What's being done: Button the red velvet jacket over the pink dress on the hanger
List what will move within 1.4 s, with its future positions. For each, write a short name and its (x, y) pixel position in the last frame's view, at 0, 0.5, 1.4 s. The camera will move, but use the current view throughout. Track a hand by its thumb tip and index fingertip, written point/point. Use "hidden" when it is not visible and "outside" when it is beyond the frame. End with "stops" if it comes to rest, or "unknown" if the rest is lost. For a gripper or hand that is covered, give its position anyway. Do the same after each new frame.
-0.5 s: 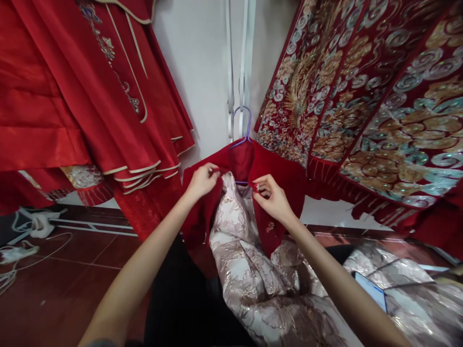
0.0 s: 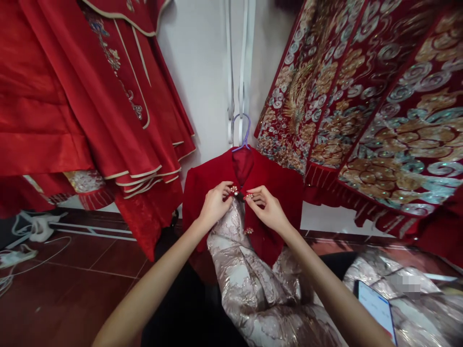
left hand: (232, 196)/(236, 186) (231, 197)/(236, 193) (239, 198)/(239, 195)

